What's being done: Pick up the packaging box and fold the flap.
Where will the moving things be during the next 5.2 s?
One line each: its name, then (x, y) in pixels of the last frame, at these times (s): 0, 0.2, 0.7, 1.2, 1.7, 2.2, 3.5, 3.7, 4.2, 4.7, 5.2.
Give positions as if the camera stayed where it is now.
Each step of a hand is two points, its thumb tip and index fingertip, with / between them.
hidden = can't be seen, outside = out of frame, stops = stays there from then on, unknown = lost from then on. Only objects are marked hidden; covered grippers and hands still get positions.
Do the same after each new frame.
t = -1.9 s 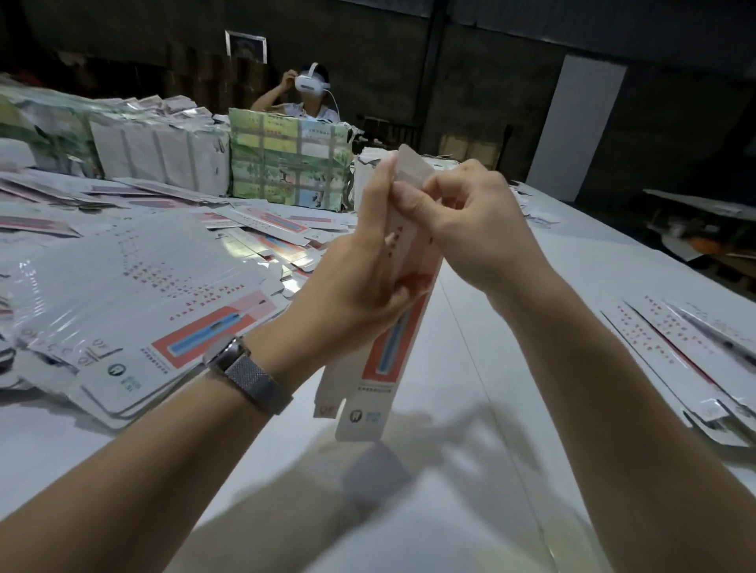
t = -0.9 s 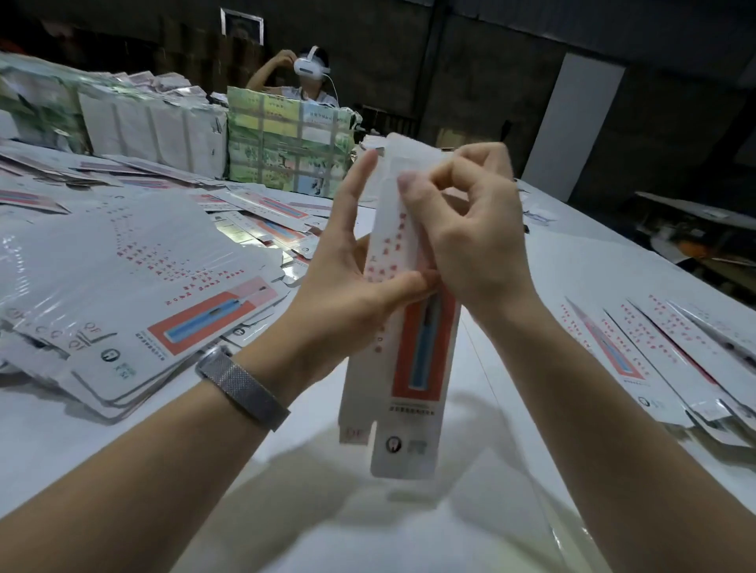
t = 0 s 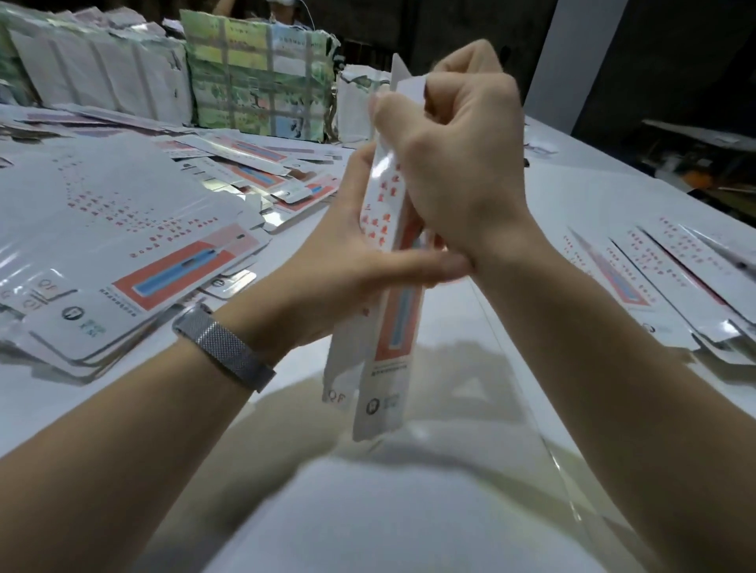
white and red toothbrush box: (387, 260) (397, 255) (401, 308) (430, 313) (420, 322) (415, 331) (422, 285) (459, 295) (664, 282) (615, 277) (615, 277)
white and red toothbrush box: (159, 269) (159, 269) (159, 269) (159, 269) (159, 269) (159, 269) (159, 269) (159, 269) (143, 269) (127, 268) (109, 267)
left hand: (457, 262)/(414, 164) (432, 257)/(386, 130) (427, 273)/(411, 163) (413, 207)/(397, 137) (418, 226)/(419, 149) (422, 226)/(414, 136) (390, 193)/(364, 170) (381, 168)/(380, 169) unknown
right hand: (380, 99)/(402, 155) (375, 104)/(400, 147) (436, 159)/(406, 169) (438, 162)/(462, 106) (439, 176)/(411, 168) (440, 181)/(414, 171) (392, 192)/(383, 155) (388, 245)/(381, 164) (635, 224)/(625, 219) (560, 205)/(547, 192) (305, 216)/(291, 214)

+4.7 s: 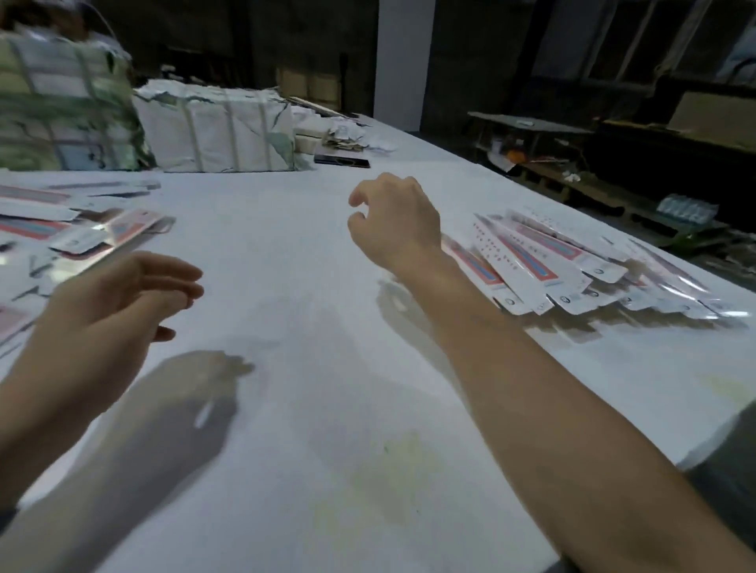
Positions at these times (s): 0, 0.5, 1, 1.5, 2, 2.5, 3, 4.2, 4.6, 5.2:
white and red toothbrush box: outside outside outside outside (30, 355) outside outside (58, 352) (29, 375) (63, 405)
left hand: (188, 294)/(208, 274) outside outside (88, 229)/(105, 206) (169, 258)/(122, 203) (131, 260)/(102, 185) (83, 199)/(128, 196) (157, 255)/(59, 153) (152, 239)/(79, 159) (181, 266)/(144, 210)
right hand: (362, 208)/(351, 197) (42, 281)/(25, 281) (77, 255)/(56, 255) (136, 164)/(128, 118) (138, 175)/(113, 162) (103, 190)/(129, 171) (91, 214)/(152, 235) (125, 166)/(146, 146) (143, 183)/(120, 177) (182, 210)/(176, 233)

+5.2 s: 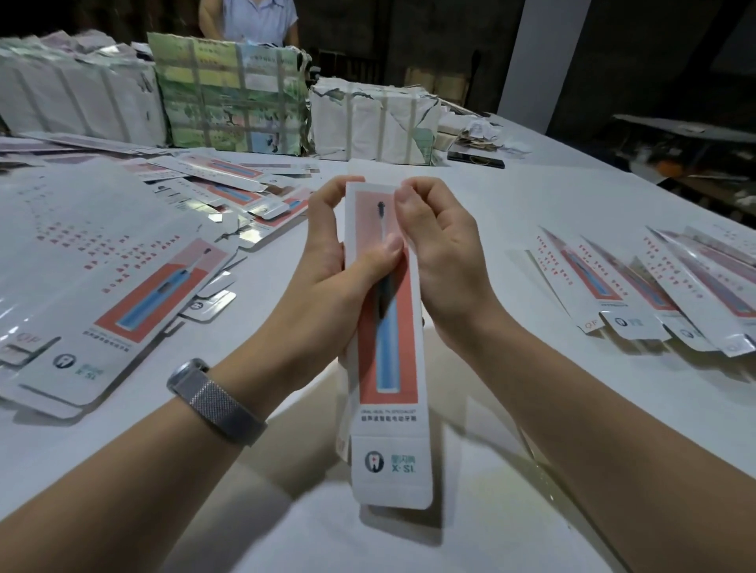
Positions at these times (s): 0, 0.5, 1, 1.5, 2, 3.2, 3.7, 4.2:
white and red toothbrush box: (385, 331) (390, 359) (390, 367) (380, 367) (363, 363) (379, 345) (597, 278) (584, 279)
left hand: (395, 239)/(371, 187) (406, 251)/(357, 175) (409, 261)/(376, 184) (410, 274)/(379, 186) (395, 260)/(372, 179) (383, 238)/(358, 188) unknown
right hand: (399, 190)/(389, 209) (403, 206)/(393, 189) (397, 217)/(371, 209) (407, 216)/(384, 211) (397, 208)/(367, 201) (349, 200)/(373, 155) (513, 234)/(535, 190) (569, 204)/(564, 189)

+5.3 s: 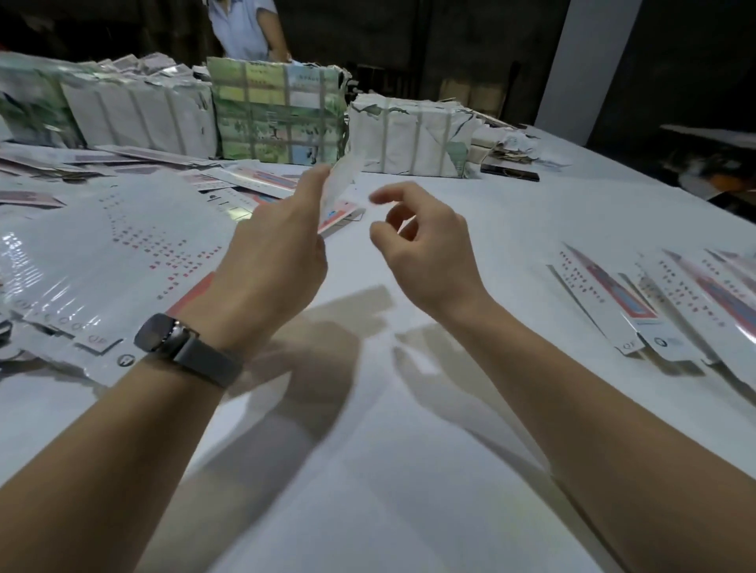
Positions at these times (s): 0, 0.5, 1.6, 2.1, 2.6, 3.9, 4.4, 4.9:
white and red toothbrush box: (283, 236) (366, 278) (376, 287) (393, 304) (415, 305) (400, 290) (393, 298) (411, 294)
left hand: (300, 230)/(327, 161) (379, 257)/(392, 191) (389, 243)/(355, 161) (396, 266)/(385, 185) (445, 317)/(377, 165) (407, 231)/(459, 279) (424, 270)/(454, 285) (419, 252)/(441, 249)
right hand: (375, 221)/(367, 198) (402, 199)/(396, 144) (381, 198)/(397, 180) (392, 205)/(418, 235) (397, 195)/(434, 219) (400, 204)/(424, 222) (404, 204)/(410, 227) (403, 200)/(445, 223)

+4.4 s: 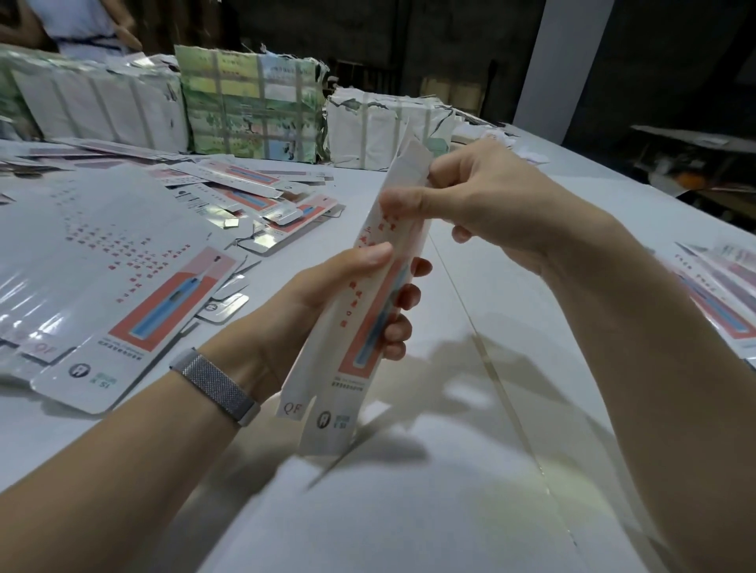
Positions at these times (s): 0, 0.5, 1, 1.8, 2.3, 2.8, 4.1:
white and red toothbrush box: (360, 301) (383, 295) (386, 315) (390, 327) (385, 335) (380, 340) (378, 355)
left hand: (400, 268)/(433, 283) (397, 249)/(420, 246) (395, 258)/(351, 169) (395, 244)/(348, 177) (389, 248)/(366, 195) (395, 254)/(375, 202) (408, 273)/(385, 193)
right hand: (380, 198)/(388, 223) (379, 195)/(423, 219) (369, 182)/(403, 162) (396, 195)/(403, 162) (392, 212)/(382, 191) (397, 217)/(402, 177) (418, 214)/(386, 207)

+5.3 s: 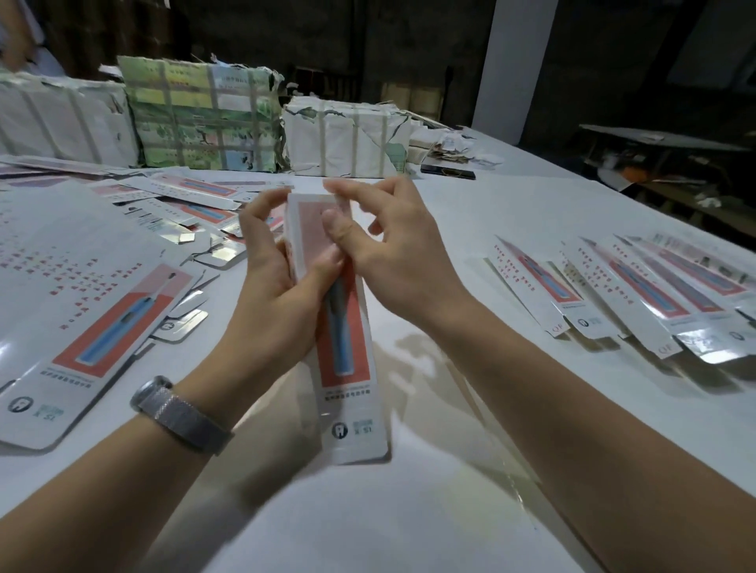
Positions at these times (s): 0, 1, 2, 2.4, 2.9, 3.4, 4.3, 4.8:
white and red toothbrush box: (334, 321) (659, 296) (587, 304) stops
white and red toothbrush box: (100, 333) hidden (22, 322) (160, 248) (251, 264) (286, 320) (318, 337) (327, 333)
left hand: (333, 243)/(296, 195) (295, 293)/(311, 269) (171, 298)/(173, 273) (139, 241)/(144, 204) (294, 196)/(302, 164) (292, 216)/(348, 236) (291, 209)/(384, 262) (368, 253)/(376, 271)
right hand: (326, 209)/(330, 181) (528, 235)/(534, 217) (291, 282)/(281, 285) (301, 268)/(287, 267) (320, 195)/(336, 134) (321, 222)/(322, 210) (326, 205)/(345, 238) (324, 192)/(340, 220)

